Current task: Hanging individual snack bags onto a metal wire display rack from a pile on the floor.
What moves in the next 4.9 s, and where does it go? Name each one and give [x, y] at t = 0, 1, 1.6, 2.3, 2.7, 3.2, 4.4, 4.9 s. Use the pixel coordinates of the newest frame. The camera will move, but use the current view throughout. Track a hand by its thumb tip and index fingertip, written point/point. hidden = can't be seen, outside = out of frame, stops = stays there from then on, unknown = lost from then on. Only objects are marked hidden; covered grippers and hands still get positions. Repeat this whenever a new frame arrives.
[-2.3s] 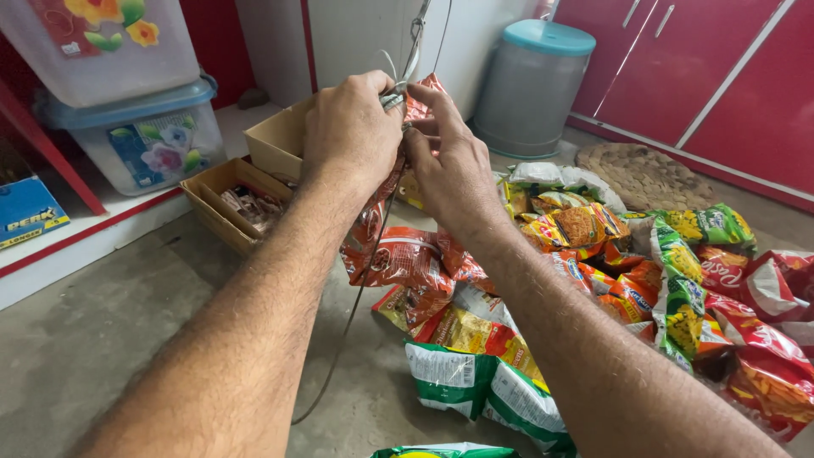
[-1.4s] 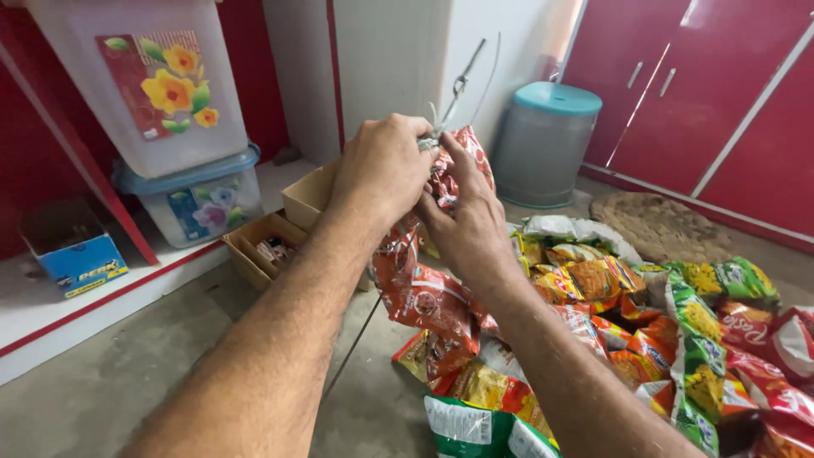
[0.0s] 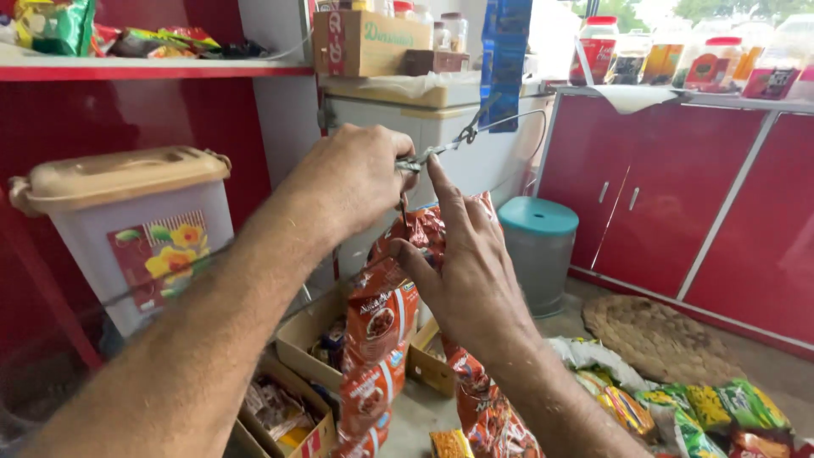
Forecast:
metal wire hanger rack: [402, 204] [341, 236] [330, 281] [376, 438] [391, 447] outside [370, 457] [369, 454]
strip of orange Manchurian snack bags: [401, 299] [393, 349] [397, 395] outside outside outside outside outside
left hand: [414, 181]/[412, 163] [390, 192]/[396, 176] [388, 220]/[385, 210] [404, 380]/[401, 372] [413, 395]/[409, 391] [419, 420]/[419, 395] [397, 421]/[393, 395] [410, 415]/[389, 404]
right hand: [397, 251]/[437, 158] [399, 318]/[454, 222] [384, 335]/[418, 254] [410, 454]/[433, 364] [414, 441]/[419, 373] [418, 448]/[431, 376] outside/[407, 385] outside/[402, 388]

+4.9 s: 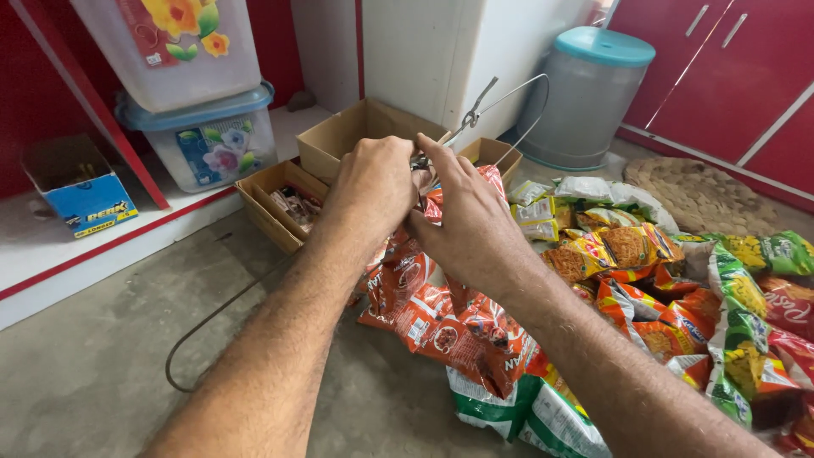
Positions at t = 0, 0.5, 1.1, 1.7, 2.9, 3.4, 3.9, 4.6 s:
metal wire hanger rack: [388, 210] [398, 209] [402, 215] [399, 217] [405, 217] [475, 218] [552, 205] [579, 258]
strip of orange Manchurian snack bags: [426, 286] [436, 281] [440, 281] [439, 288] [436, 282] [499, 290] [559, 278] [590, 304]
left hand: [433, 173]/[411, 169] [436, 181]/[421, 164] [442, 176]/[433, 158] [440, 183]/[432, 164] [442, 186]/[432, 168] [499, 187]/[493, 175] [584, 155]/[570, 155] [613, 215]/[610, 206]
right hand: [415, 216]/[429, 136] [430, 211]/[444, 135] [440, 209]/[456, 132] [435, 219]/[454, 138] [435, 214]/[442, 137] [524, 195]/[522, 131] [614, 158]/[609, 125] [639, 217]/[652, 171]

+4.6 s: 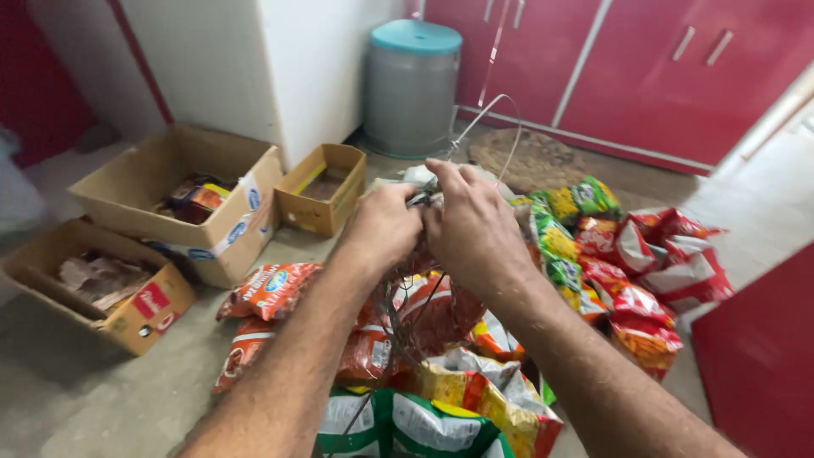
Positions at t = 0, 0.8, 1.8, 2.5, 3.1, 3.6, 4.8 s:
metal wire hanger rack: [404, 254] [445, 270] [587, 291] [593, 292] [576, 282] [493, 242] [157, 295]
strip of orange Manchurian snack bags: [407, 305] [429, 301] [462, 276] [473, 271] [462, 269] [465, 263] [334, 254]
left hand: [421, 206]/[423, 195] [456, 224]/[460, 223] [608, 245]/[596, 242] [609, 257]/[594, 253] [591, 240]/[579, 245] [502, 188]/[487, 189] [137, 273]/[154, 280]
right hand: [431, 208]/[433, 160] [476, 219]/[486, 179] [648, 252]/[654, 234] [664, 269]/[665, 263] [639, 255]/[649, 249] [522, 214]/[548, 190] [183, 335]/[184, 259]

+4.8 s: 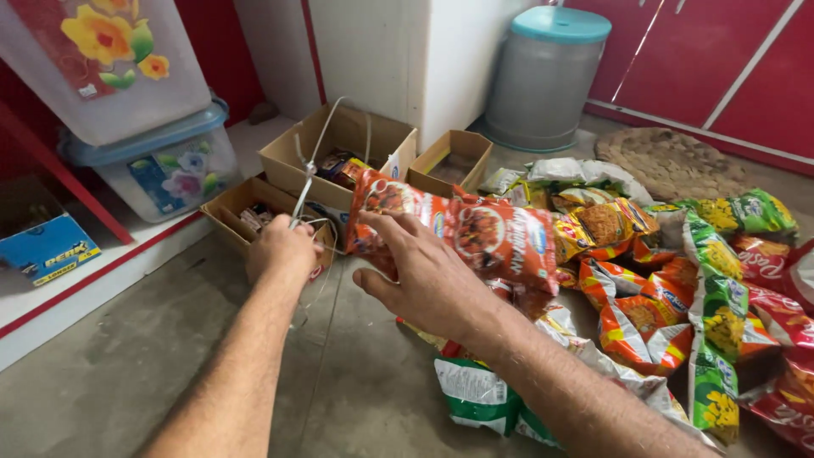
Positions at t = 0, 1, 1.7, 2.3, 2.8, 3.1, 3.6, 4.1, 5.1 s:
metal wire hanger rack: [309, 248] [219, 302] [187, 330] [77, 457] [77, 457] hidden hidden hidden hidden
strip of orange Manchurian snack bags: [458, 235] [368, 257] [362, 267] [340, 303] [312, 313] stops
left hand: [300, 226]/[310, 234] [193, 286]/[187, 286] [164, 326]/[138, 306] [125, 337]/[108, 325] [294, 257]/[298, 252] [417, 245]/[421, 239] [623, 266]/[619, 257] [788, 342]/[771, 331] [763, 341]/[751, 328]
right hand: [360, 278]/[363, 214] [274, 310]/[287, 249] [177, 332]/[184, 267] [168, 359]/[175, 291] [300, 293]/[313, 234] [427, 284]/[444, 225] [652, 322]/[684, 274] [801, 389]/outside [792, 394]/[782, 377]

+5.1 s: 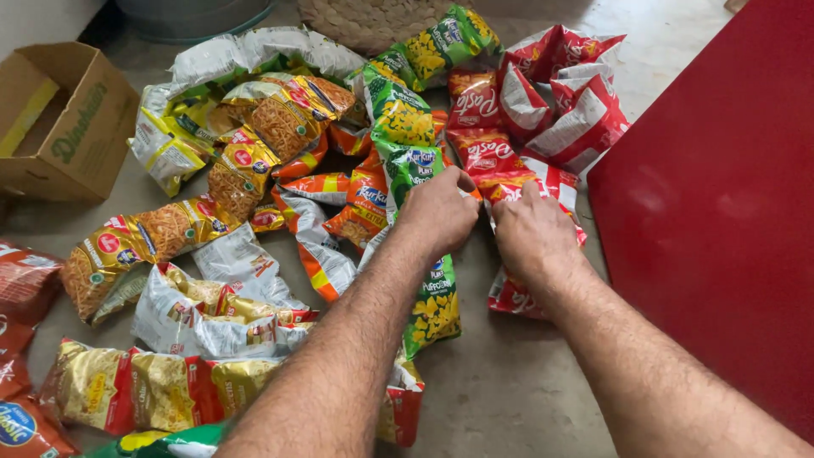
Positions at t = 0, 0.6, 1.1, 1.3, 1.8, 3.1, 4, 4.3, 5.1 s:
strip of red Pasta snack bags: [521, 140] [503, 152] [381, 148] [322, 171] [323, 161] [365, 123] [146, 146] [75, 228] [128, 278]
left hand: [471, 201]/[466, 187] [506, 177]/[458, 113] [293, 100]/[241, 66] [185, 91]/[152, 89] [217, 95]/[160, 81] outside outside outside outside
right hand: [512, 237]/[505, 222] [452, 26]/[471, 13] outside [55, 62]/outside [128, 50]/outside outside unknown

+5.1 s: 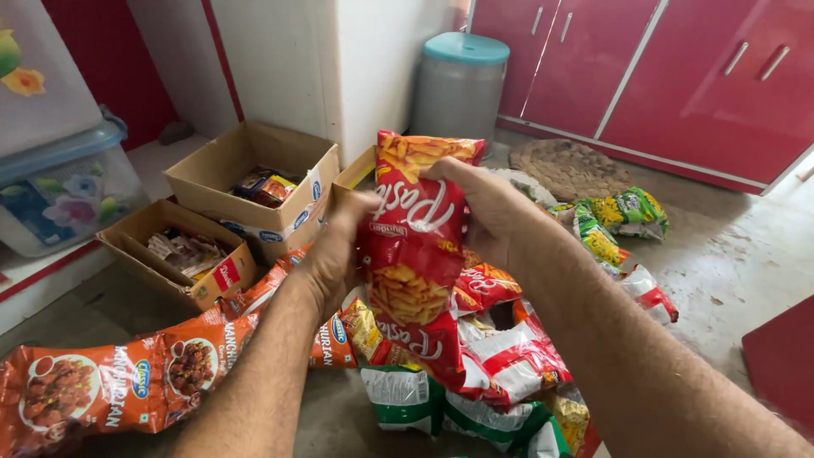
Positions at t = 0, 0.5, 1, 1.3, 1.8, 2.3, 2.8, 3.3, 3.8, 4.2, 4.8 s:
strip of red Pasta snack bags: [417, 274] [400, 303] [383, 315] [394, 315] [398, 311] [384, 321] [387, 321] [367, 324] [381, 313] [371, 314] [377, 322]
left hand: [378, 191]/[406, 201] [381, 220]/[378, 195] [336, 175]/[351, 188] [380, 242]/[381, 221] [370, 204]/[381, 195] [386, 209]/[351, 199] [377, 239]/[388, 235] [345, 183]/[349, 194] [372, 237]/[380, 208] [366, 213]/[340, 196] [373, 198]/[353, 190]
right hand: [427, 168]/[424, 175] [447, 160]/[408, 227] [384, 231]/[397, 236] [450, 173]/[407, 209] [414, 192]/[405, 189] [408, 198]/[407, 214] [432, 173]/[394, 202] [384, 226]/[388, 213] [412, 206]/[411, 196] [382, 248]/[381, 241] [381, 215]/[397, 197]

